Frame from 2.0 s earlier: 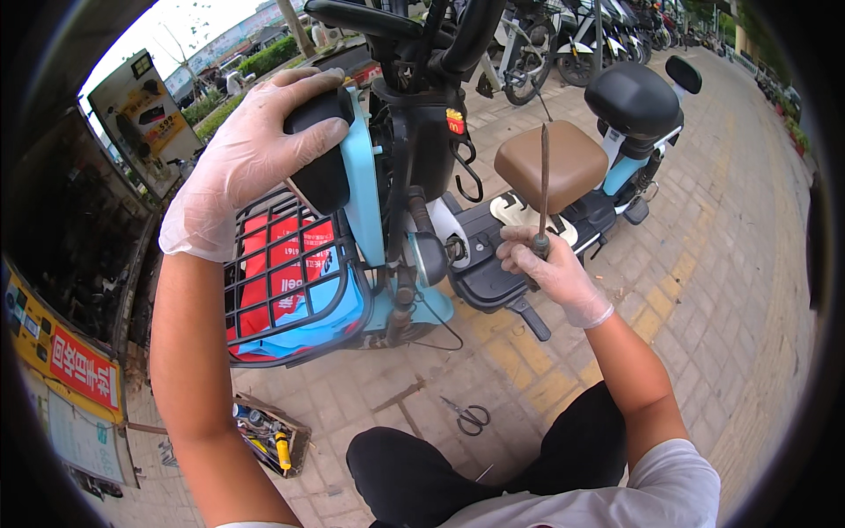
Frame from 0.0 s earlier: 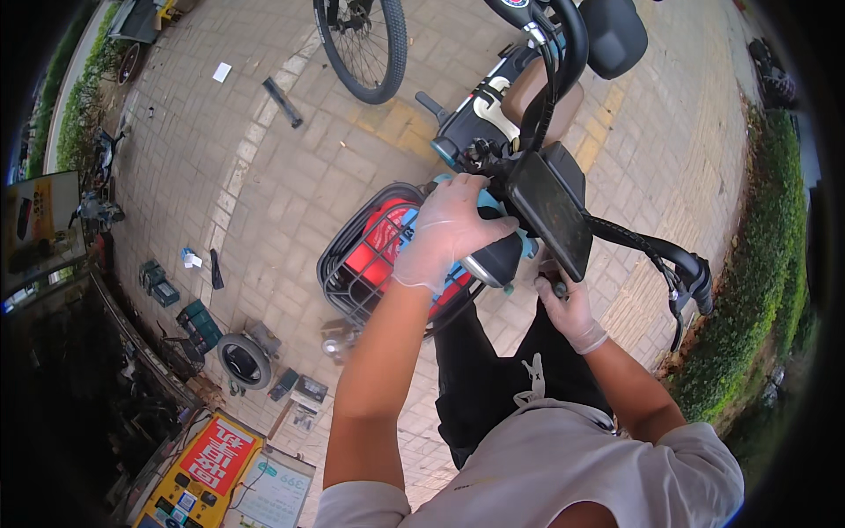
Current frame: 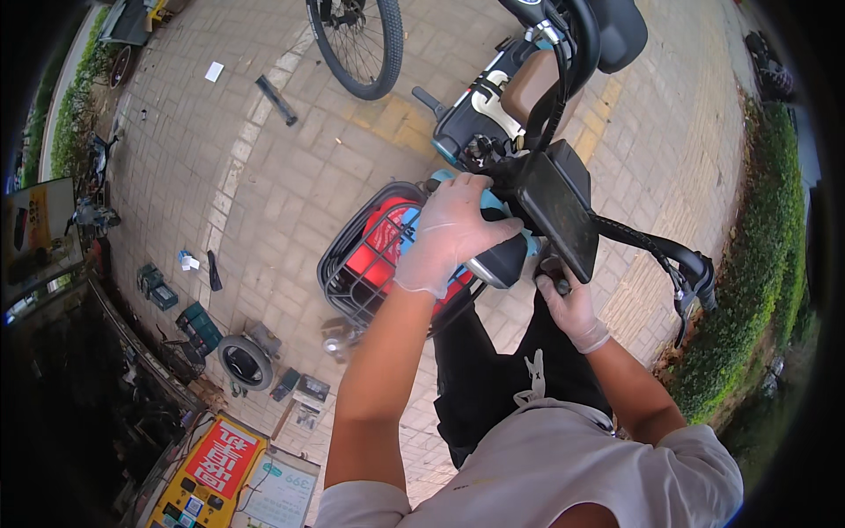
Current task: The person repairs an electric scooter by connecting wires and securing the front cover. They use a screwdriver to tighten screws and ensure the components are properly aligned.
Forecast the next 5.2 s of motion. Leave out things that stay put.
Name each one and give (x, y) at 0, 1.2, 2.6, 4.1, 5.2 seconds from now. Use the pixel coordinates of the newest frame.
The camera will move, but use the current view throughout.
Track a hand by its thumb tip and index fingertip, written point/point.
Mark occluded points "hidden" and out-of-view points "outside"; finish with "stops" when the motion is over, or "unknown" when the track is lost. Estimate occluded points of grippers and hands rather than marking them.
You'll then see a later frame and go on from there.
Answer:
light blue front cover with headlight: (496, 246) (489, 246) (490, 238) (491, 234) (485, 267)
long dark-handled screwdriver: (556, 275) (525, 220) (530, 287) (504, 285) (505, 295)
left hand: (513, 224)/(486, 183) (511, 223)/(486, 203) (468, 221)/(456, 201) (340, 304)/(352, 307) (348, 302)/(357, 301)
right hand: (541, 282)/(547, 255) (532, 277)/(530, 236) (495, 298)/(521, 271) (508, 315)/(542, 239) (505, 327)/(531, 242)

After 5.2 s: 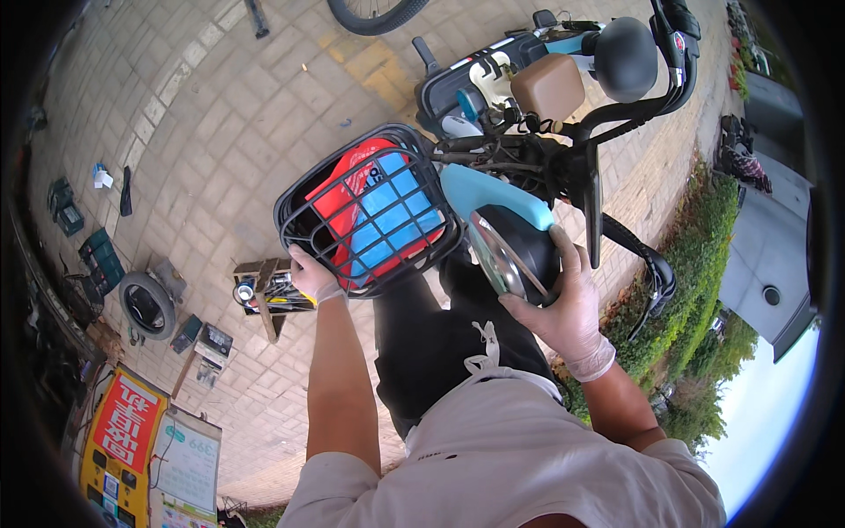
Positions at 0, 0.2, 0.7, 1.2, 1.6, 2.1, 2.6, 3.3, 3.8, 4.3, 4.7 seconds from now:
light blue front cover with headlight: (507, 235) (490, 258) (392, 272) (404, 275) stops
long dark-handled screwdriver: (518, 267) (481, 309) (422, 245) (445, 227) (487, 259) hidden hidden hidden hidden hidden hidden
black wire bundle: (502, 156) (502, 156) (502, 156) (502, 156) (501, 170) (488, 175) (488, 171) (487, 167) (493, 170) (489, 175) (485, 175)
left hand: (291, 246)/(296, 247) (291, 246)/(295, 250) (296, 259)/(291, 251) (439, 275)/(424, 229) (483, 202)/(457, 194) (449, 189)/(448, 182) (457, 188)/(457, 182) (451, 189)/(445, 174) (444, 184)/(449, 162) (449, 202)/(443, 157) (467, 207)/(442, 153)
right hand: (509, 298)/(557, 221) (501, 329)/(538, 242) (434, 304)/(445, 238) (444, 275)/(447, 231) (486, 274)/(487, 269) (511, 274)/(518, 261) (470, 198)/(481, 183) (464, 205)/(482, 181) (468, 210)/(486, 184) (464, 204)/(459, 206) (463, 204)/(461, 210)

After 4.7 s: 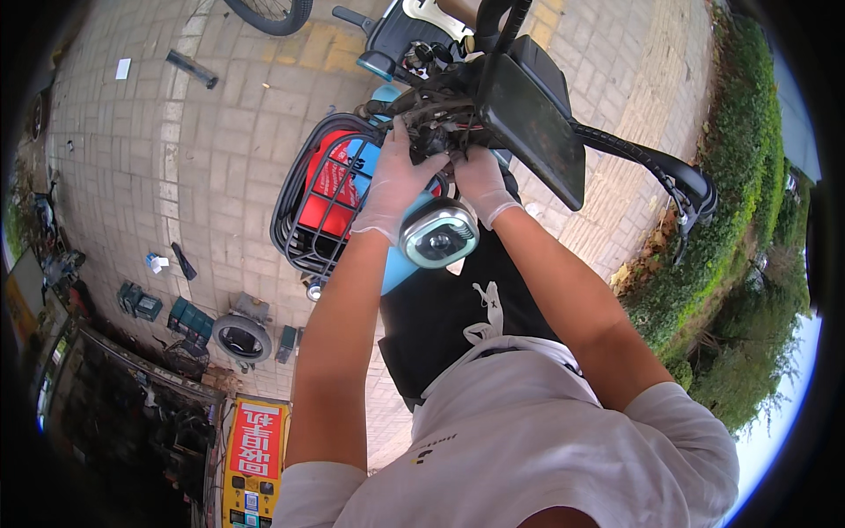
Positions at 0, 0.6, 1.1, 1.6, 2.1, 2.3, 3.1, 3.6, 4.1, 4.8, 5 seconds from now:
light blue front cover with headlight: (429, 235) (429, 235) (429, 235) (429, 235) (418, 243) (412, 255) (484, 205) (466, 204) (465, 185) (464, 161) (459, 153)
black wire bundle: (436, 127) (438, 126) (434, 123) (433, 119) (402, 113) (395, 112) (413, 111) (414, 111) (420, 97) stops
left hand: (443, 160)/(396, 117) (439, 149)/(389, 112) (423, 140)/(398, 118) (442, 138)/(384, 122) (430, 133)/(405, 116) (428, 131)/(412, 116) (399, 117)/(403, 126) (353, 127)/(355, 119) (299, 275)/(310, 277) (297, 265)/(309, 270) (298, 266)/(311, 271)
right hand: (452, 150)/(454, 155) (452, 157)/(448, 156) (443, 151)/(442, 156) (441, 164)/(445, 159) (446, 264)/(448, 208) (448, 290)/(450, 224) (508, 256)/(545, 175) (480, 254)/(520, 181) (485, 251)/(518, 152) (474, 230)/(515, 131) (470, 220)/(504, 120)

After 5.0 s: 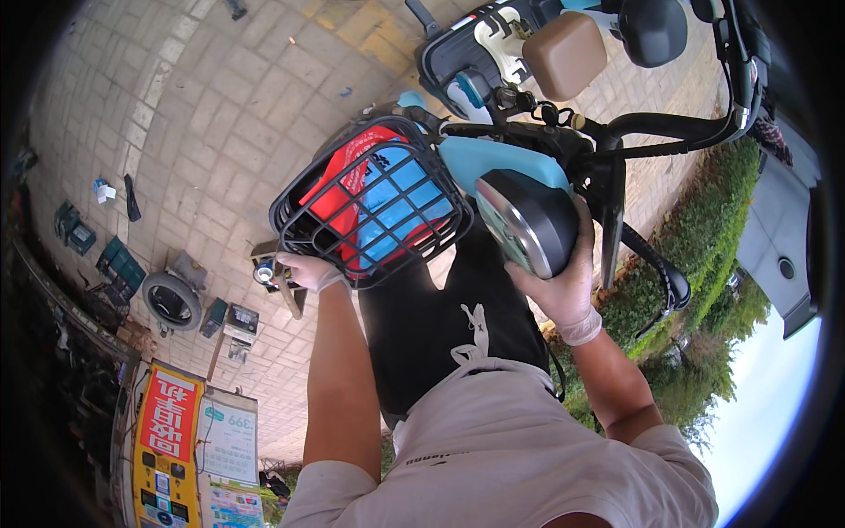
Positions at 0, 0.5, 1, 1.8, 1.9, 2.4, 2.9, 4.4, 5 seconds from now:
light blue front cover with headlight: (518, 205) (504, 193) (510, 190) stops
green-handled screwdriver: hidden hidden hidden (457, 216) (457, 216) (457, 216) hidden (578, 197) (586, 207)
left hand: (278, 251)/(284, 258) (277, 254)/(286, 256) (415, 244)/(369, 201) (482, 247)/(441, 193) (461, 271)/(437, 220) (480, 235)/(475, 227) (464, 213)/(458, 204) (545, 235)/(462, 180) (543, 235)/(455, 178)
right hand: (510, 267)/(572, 196) (499, 254)/(564, 190) (504, 257)/(564, 203) (569, 260)/(571, 239) (565, 248)/(567, 229) (440, 187)/(441, 178) (425, 181)/(421, 173) (596, 131)/(598, 111) (590, 145)/(599, 111)

